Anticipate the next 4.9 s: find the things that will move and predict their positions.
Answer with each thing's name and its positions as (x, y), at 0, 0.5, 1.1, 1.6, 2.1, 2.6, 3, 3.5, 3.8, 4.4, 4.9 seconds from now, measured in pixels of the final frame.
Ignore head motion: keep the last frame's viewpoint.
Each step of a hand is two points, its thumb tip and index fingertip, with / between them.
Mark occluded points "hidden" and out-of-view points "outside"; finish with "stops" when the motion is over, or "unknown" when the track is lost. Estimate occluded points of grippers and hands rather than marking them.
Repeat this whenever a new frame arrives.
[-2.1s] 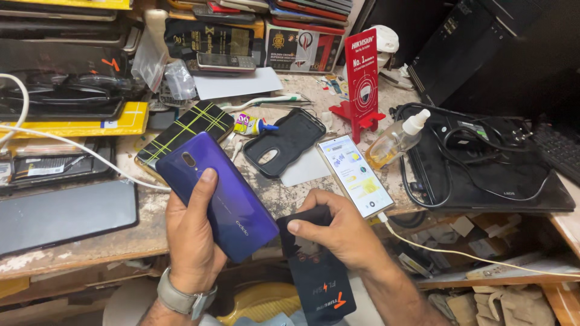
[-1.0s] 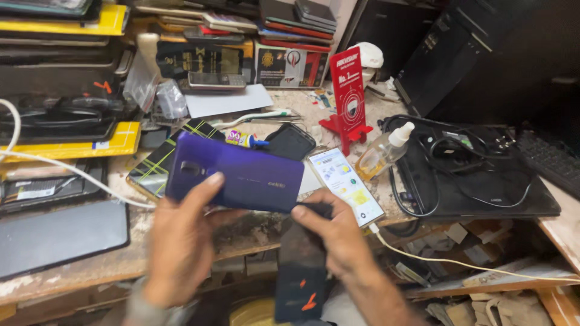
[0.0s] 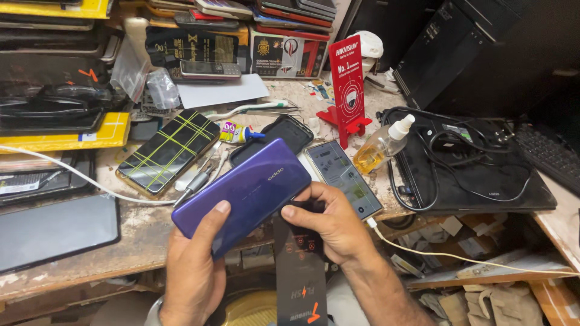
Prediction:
purple Oppo smartphone: (242, 197) (259, 195) (236, 212) (254, 253) (228, 239) (242, 262) (264, 284) (232, 270) (230, 261) (197, 250) (196, 228)
purple phone back cover: (242, 197) (259, 195) (236, 212) (254, 253) (228, 239) (242, 262) (264, 284) (232, 270) (230, 261) (197, 250) (196, 228)
thin black card with orange print: (300, 270) (271, 293) (327, 258) (334, 252) (305, 271) (309, 260) (306, 230) (315, 186) (246, 76) (216, 122) (216, 122)
black phone case: (275, 139) (275, 139) (275, 139) (275, 139) (275, 139) (275, 139) (275, 139) (275, 139) (275, 139) (252, 165) (244, 171)
left hand: (221, 208)/(223, 187) (241, 207)/(246, 194) (212, 224)/(222, 207) (237, 253)/(231, 224) (214, 210)/(190, 183) (238, 239)/(226, 209) (280, 267)/(273, 235) (236, 252)/(231, 227) (228, 245)/(223, 221) (187, 222)/(186, 206) (171, 200)/(161, 194)
right hand: (289, 212)/(296, 206) (254, 252)/(253, 242) (309, 213)/(320, 208) (299, 243)/(303, 233) (272, 239)/(276, 235) (272, 227)/(278, 223) (290, 181)/(296, 178) (317, 139)/(322, 136) (233, 80)/(235, 73) (263, 214)/(262, 199) (256, 249)/(250, 226)

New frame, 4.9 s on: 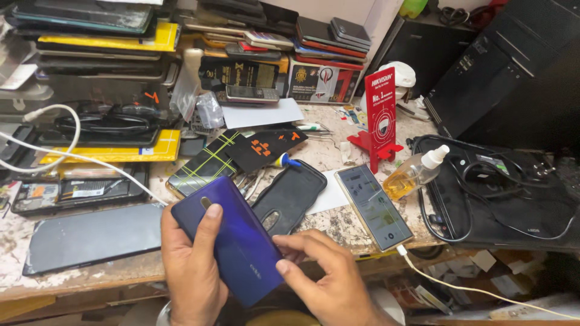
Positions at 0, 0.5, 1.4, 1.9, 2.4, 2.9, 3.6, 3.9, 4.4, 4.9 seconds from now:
purple Oppo smartphone: (230, 240) (237, 230) (245, 240) (251, 237) (252, 236) (259, 249) (244, 273) (225, 269) (203, 257) (198, 253)
purple phone back cover: (230, 240) (237, 230) (245, 239) (251, 237) (254, 238) (264, 252) (281, 266) (351, 231) (280, 201) (275, 203)
left hand: (211, 211)/(202, 205) (223, 209)/(207, 199) (237, 222)/(219, 201) (245, 227)/(231, 205) (249, 227)/(235, 205) (197, 217)/(252, 185) (208, 221)/(271, 201) (160, 222)/(235, 200) (126, 220)/(198, 187) (114, 217)/(191, 180)
right hand: (284, 265)/(279, 243) (287, 268)/(287, 239) (282, 267)/(283, 243) (275, 244)/(279, 236) (272, 245)/(275, 228) (275, 235)/(278, 219) (286, 242)/(283, 230) (369, 232)/(377, 214) (288, 235)/(279, 219) (292, 241)/(275, 228)

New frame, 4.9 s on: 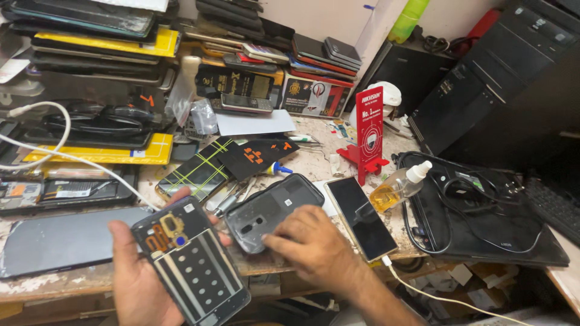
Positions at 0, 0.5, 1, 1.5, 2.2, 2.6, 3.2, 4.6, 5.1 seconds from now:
purple Oppo smartphone: (191, 263) (190, 255) (192, 248) (200, 251) (200, 245) (225, 249) (234, 253) (240, 248) (255, 276)
black phone case: (274, 211) (272, 225) stops
small silver screwdriver: (225, 205) (225, 205) (225, 205) (254, 194) (295, 179) (297, 220) (303, 222) (310, 216) (310, 231)
left hand: (107, 224)/(187, 188) (91, 225)/(174, 179) (105, 228)/(204, 199) (120, 215)/(220, 208) (127, 205)/(221, 202) (184, 194)/(253, 215) (202, 199)/(260, 218) (204, 190)/(266, 209) (226, 209)/(289, 236)
right hand: (285, 252)/(270, 238) (263, 262)/(259, 241) (248, 195)/(239, 187) (226, 203)/(221, 194) (292, 183)/(301, 160) (288, 230)/(298, 213) (288, 229)/(289, 217) (297, 223)/(297, 212) (304, 237)/(302, 227)

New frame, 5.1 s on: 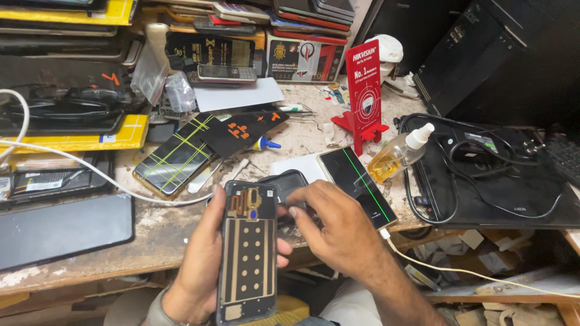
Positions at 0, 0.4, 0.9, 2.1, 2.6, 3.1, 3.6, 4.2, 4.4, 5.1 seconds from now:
purple Oppo smartphone: (248, 254) (253, 246) (255, 247) (254, 239) (241, 246) (238, 218) (255, 236) (251, 229) (245, 232) (246, 229)
small silver screwdriver: (295, 206) (297, 217) (284, 217) (287, 206) (316, 196) (312, 203) (310, 206) (308, 208) (312, 200) (319, 202)
left hand: (213, 188)/(283, 212) (218, 182)/(290, 201) (224, 187)/(276, 211) (218, 181)/(274, 199) (200, 185)/(274, 204) (203, 156)/(263, 178) (226, 172)/(287, 200) (214, 166)/(276, 187) (206, 167)/(263, 181) (206, 163)/(277, 187)
right hand: (297, 212)/(295, 202) (302, 228)/(305, 213) (279, 228)/(285, 210) (278, 214)/(281, 178) (313, 206)/(312, 191) (310, 210)/(309, 198) (314, 216)/(316, 204) (309, 217)/(310, 204) (313, 208)/(314, 196) (317, 209)/(322, 197)

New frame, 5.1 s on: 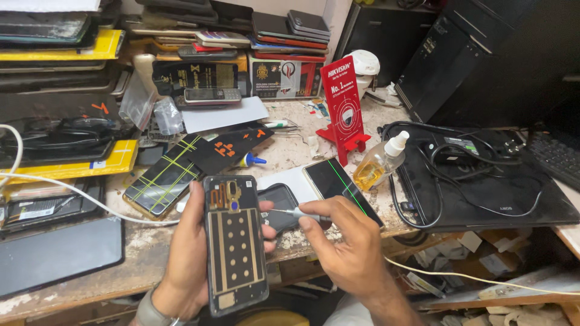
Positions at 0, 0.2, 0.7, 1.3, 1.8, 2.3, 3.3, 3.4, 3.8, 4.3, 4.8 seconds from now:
purple Oppo smartphone: (236, 245) (236, 258) (240, 266) (244, 268) (241, 269) (242, 269) (245, 269) (247, 267) (243, 265) stops
small silver screwdriver: (304, 214) (297, 216) (274, 235) (264, 244) (284, 238) (296, 214) (299, 209) (293, 207) (298, 206) (297, 202) (293, 205)
left hand: (194, 182)/(265, 201) (191, 201)/(254, 189) (198, 209)/(262, 197) (211, 211)/(266, 201) (208, 213)/(267, 199) (207, 213)/(265, 200) (215, 213)/(266, 203) (215, 211)/(267, 202) (211, 211)/(263, 200) stops
right hand: (303, 220)/(306, 208) (302, 227)/(305, 213) (282, 244)/(280, 229) (271, 253)/(268, 235) (293, 245)/(291, 230) (299, 227)/(300, 212) (298, 219)/(296, 195) (298, 213)/(296, 191) (295, 213)/(304, 186) (299, 206)/(300, 186) (302, 218)/(295, 206)

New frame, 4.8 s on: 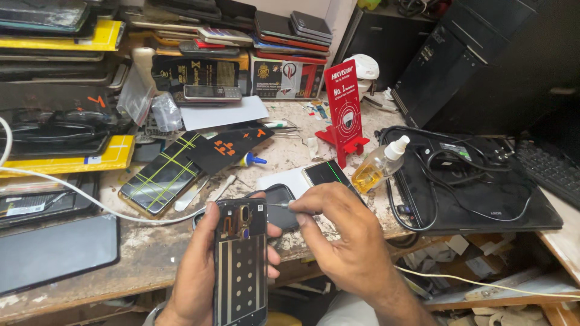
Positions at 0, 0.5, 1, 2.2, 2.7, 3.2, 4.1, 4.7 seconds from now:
small silver screwdriver: (295, 206) (296, 210) (298, 206) (292, 204) (291, 205) (293, 214) (287, 215) (286, 217)
left hand: (209, 208)/(261, 199) (212, 209)/(262, 200) (212, 209)/(263, 200) (204, 206)/(257, 199) (203, 206)/(256, 198) (202, 203)/(273, 217) (211, 208)/(276, 215) (219, 206)/(277, 209)
right hand: (304, 220)/(298, 207) (298, 217)/(296, 203) (296, 214)/(297, 201) (296, 209)/(290, 191) (291, 212)/(290, 201) (296, 219)/(292, 210) (296, 227)/(291, 215) (294, 225)/(290, 214)

